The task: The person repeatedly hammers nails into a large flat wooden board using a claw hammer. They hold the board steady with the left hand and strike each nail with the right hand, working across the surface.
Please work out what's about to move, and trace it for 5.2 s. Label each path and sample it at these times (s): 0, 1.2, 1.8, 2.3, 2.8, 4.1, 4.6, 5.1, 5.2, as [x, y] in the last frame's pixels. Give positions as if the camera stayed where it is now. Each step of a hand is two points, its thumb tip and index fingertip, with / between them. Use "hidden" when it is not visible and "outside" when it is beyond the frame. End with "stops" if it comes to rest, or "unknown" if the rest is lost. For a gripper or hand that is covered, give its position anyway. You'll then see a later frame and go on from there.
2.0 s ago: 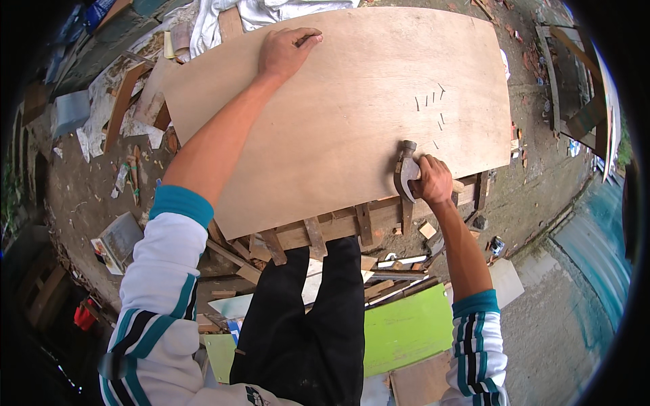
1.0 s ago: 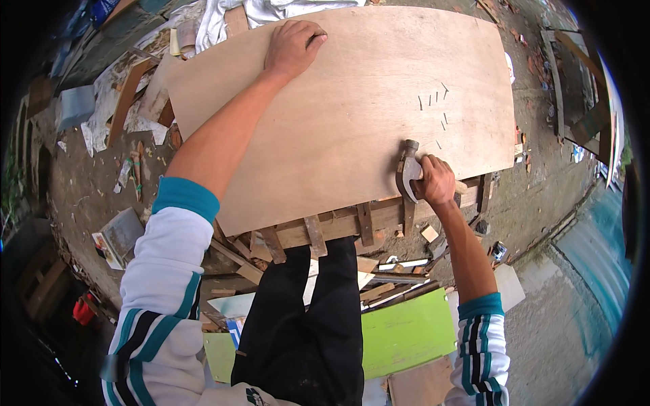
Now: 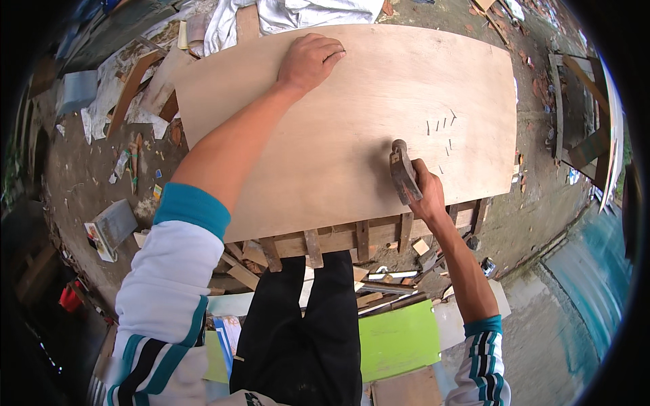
claw hammer with wooden handle: [412, 185] [381, 61] [391, 61] [362, 92] [359, 84] [368, 68] [380, 80] [373, 82] [389, 113]
left hand: [345, 55]/[342, 49] [334, 62]/[340, 53] [319, 64]/[327, 51] [320, 61]/[328, 50] [317, 62]/[328, 51] [320, 68]/[332, 51] [319, 63]/[329, 49] [319, 60]/[323, 48] [326, 63]/[326, 48]
right hand: [403, 181]/[410, 169] [362, 55]/[376, 63] [373, 54]/[379, 59] [352, 80]/[354, 84] [349, 73]/[354, 76] [358, 69]/[365, 73] [362, 73]/[367, 66] [363, 85]/[373, 81] [378, 115]/[388, 110]

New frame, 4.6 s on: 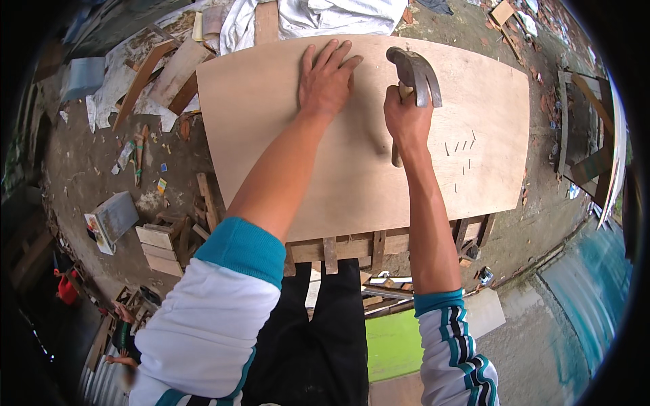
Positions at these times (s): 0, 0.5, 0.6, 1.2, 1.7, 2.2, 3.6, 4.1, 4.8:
claw hammer with wooden handle: [408, 93] [400, 94] [413, 126] [413, 207] [407, 207] [405, 206] [421, 209] [420, 201] [414, 197]
small metal nail: hidden hidden hidden [459, 122] [455, 118] hidden [340, 188] [332, 184] [330, 174]
left hand: [347, 69]/[359, 56] [347, 66]/[352, 54] [354, 70]/[355, 55] [392, 110]/[385, 88] [455, 123]/[446, 121] [451, 123]/[444, 113] [335, 190]/[337, 187] [331, 186]/[332, 180] [328, 177]/[330, 171]
right hand: [393, 85]/[396, 78] [390, 97]/[399, 93] [402, 128]/[411, 123] [407, 208]/[413, 200] [399, 209]/[405, 199] [400, 207]/[404, 198] [414, 211]/[424, 199] [411, 202]/[421, 194] [406, 193]/[418, 188]

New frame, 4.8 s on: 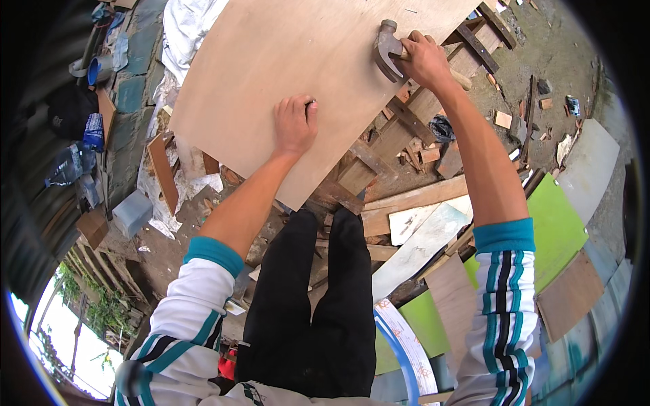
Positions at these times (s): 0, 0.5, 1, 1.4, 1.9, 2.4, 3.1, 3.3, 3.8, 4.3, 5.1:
claw hammer with wooden handle: [406, 58] [392, 106] [386, 152] [384, 151] [382, 149] [385, 148] [367, 170] [368, 172] [368, 163] [369, 179] [387, 180]
small metal nail: [312, 101] [311, 101] [335, 109] [350, 127] [355, 124] [354, 127] [360, 131] [359, 132] [359, 131] hidden hidden
left hand: [315, 106]/[310, 100] [315, 104]/[312, 99] [334, 115]/[334, 110] [347, 130]/[347, 124] [350, 127]/[350, 121] [348, 129]/[348, 125] [352, 134]/[354, 130] [352, 134]/[354, 130] [352, 134]/[354, 130] [319, 133]/[327, 113] [316, 132]/[324, 112]
right hand: [394, 61]/[401, 48] [384, 107]/[395, 93] [379, 156]/[396, 144] [376, 151]/[395, 140] [375, 152]/[395, 139] [377, 149]/[397, 139] [353, 156]/[363, 149] [351, 157]/[362, 146] [353, 154]/[364, 141] [351, 163]/[355, 166] [367, 162]/[371, 163]

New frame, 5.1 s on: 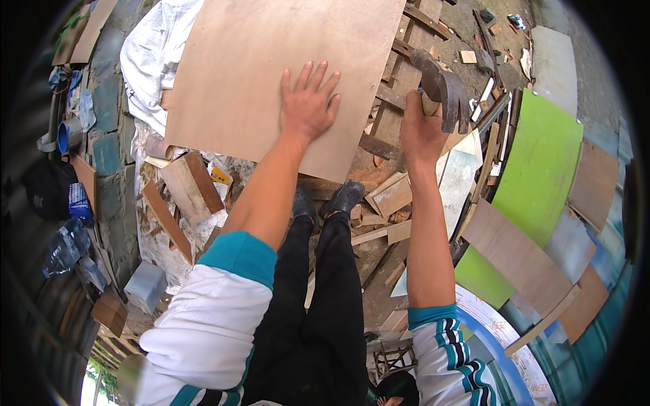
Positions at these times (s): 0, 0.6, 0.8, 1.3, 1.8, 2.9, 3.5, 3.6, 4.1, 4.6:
claw hammer with wooden handle: [431, 106] [401, 102] [425, 112] [401, 99] [395, 104] [390, 100] [382, 100] [380, 97] [384, 90] [353, 121]
small metal nail: hidden hidden hidden hidden hidden hidden outside outside [306, 23] [280, 55]
right hand: [407, 94]/[408, 97] [390, 103]/[398, 112] [404, 100]/[403, 99] [393, 104]/[397, 102] [390, 112]/[395, 106] [380, 99]/[391, 91] [373, 103]/[389, 93] [374, 101]/[388, 90] [379, 94]/[390, 87] [345, 114]/[358, 111]

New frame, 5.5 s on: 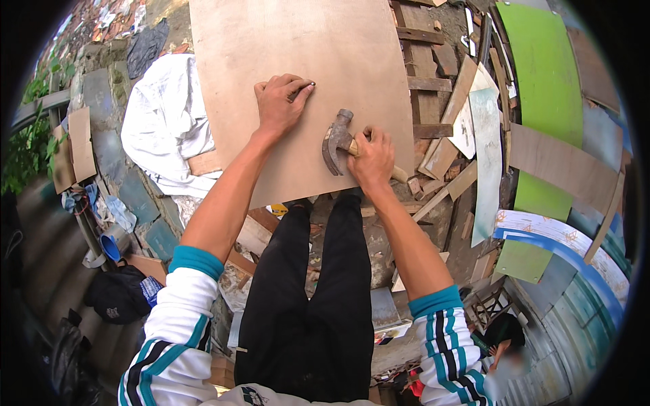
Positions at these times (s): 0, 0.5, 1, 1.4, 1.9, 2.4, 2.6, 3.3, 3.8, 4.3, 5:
claw hammer with wooden handle: [354, 149] [352, 149] [354, 149] [357, 149] [367, 117] [367, 124] [362, 116] [348, 108] [366, 121] [355, 107] [342, 105]
left hand: [312, 87]/[310, 86] [310, 87]/[308, 84] [311, 86]/[309, 84] [312, 87]/[310, 85] [314, 89]/[312, 87] [316, 90]/[315, 87] [316, 92]/[314, 88] [317, 92]/[314, 87] [290, 115]/[287, 96] [287, 123]/[281, 99] unknown
right hand: [353, 155]/[357, 141] [351, 156]/[356, 141] [353, 154]/[358, 141] [355, 153]/[358, 141] [345, 113]/[355, 111] [346, 115]/[357, 107] [338, 104]/[347, 96] [333, 103]/[336, 103] [345, 118]/[355, 122] [329, 102]/[342, 101] [333, 107]/[336, 119]

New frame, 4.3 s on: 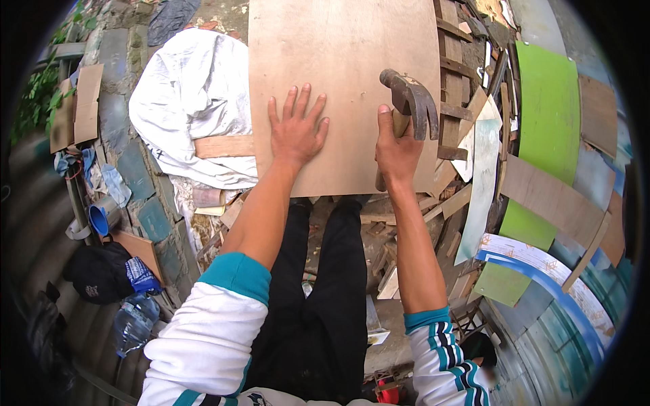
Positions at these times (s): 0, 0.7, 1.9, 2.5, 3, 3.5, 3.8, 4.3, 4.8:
claw hammer with wooden handle: [401, 120] [383, 114] [385, 120] [377, 116] [382, 115] [379, 111] [377, 115] [377, 118] [382, 111]
small metal nail: hidden hidden hidden hidden hidden outside outside outside [279, 41]
right hand: [381, 111]/[389, 111] [374, 115]/[375, 126] [377, 121]/[379, 125] [370, 118]/[373, 122] [376, 121]/[381, 121] [376, 116]/[386, 111] [373, 122]/[383, 114] [372, 124]/[383, 116] [377, 117]/[388, 112]

